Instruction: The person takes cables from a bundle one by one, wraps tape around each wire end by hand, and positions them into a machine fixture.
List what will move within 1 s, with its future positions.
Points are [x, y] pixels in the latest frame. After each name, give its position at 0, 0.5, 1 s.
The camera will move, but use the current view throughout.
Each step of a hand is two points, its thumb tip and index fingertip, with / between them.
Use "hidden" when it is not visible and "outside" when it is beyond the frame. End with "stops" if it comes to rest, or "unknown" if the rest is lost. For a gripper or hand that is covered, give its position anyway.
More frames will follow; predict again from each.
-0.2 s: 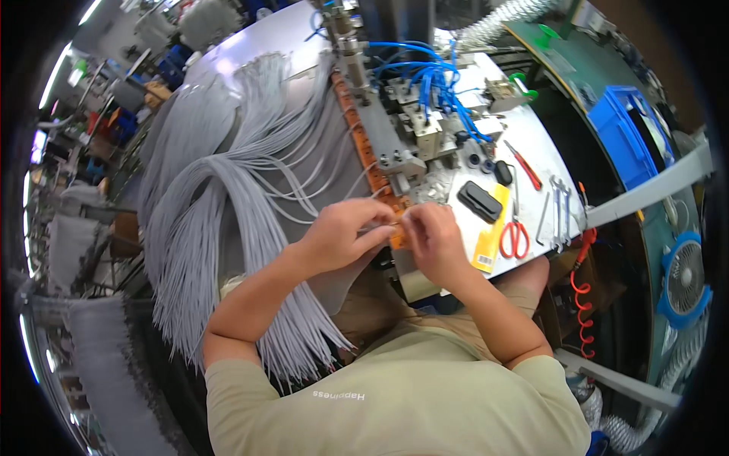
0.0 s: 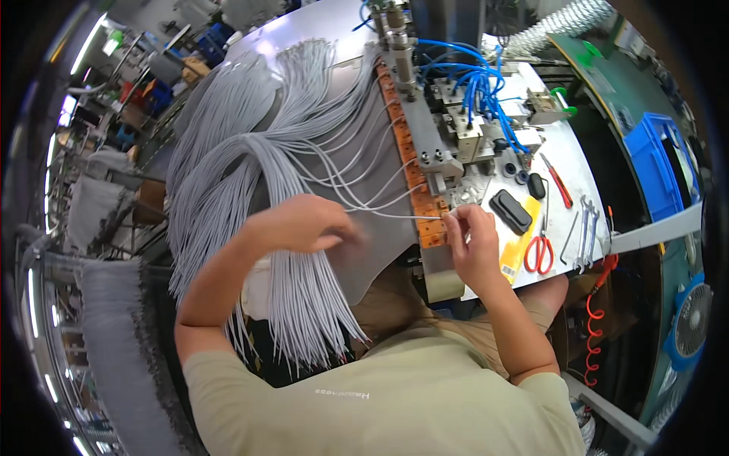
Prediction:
bunch of gray cables: [287, 192] [287, 202] [322, 207]
left hand: [336, 237]/[350, 226] [278, 212]/[289, 212] [371, 275]/[380, 273]
right hand: [447, 218]/[454, 220] [451, 199]/[454, 209] [445, 202]/[451, 208]

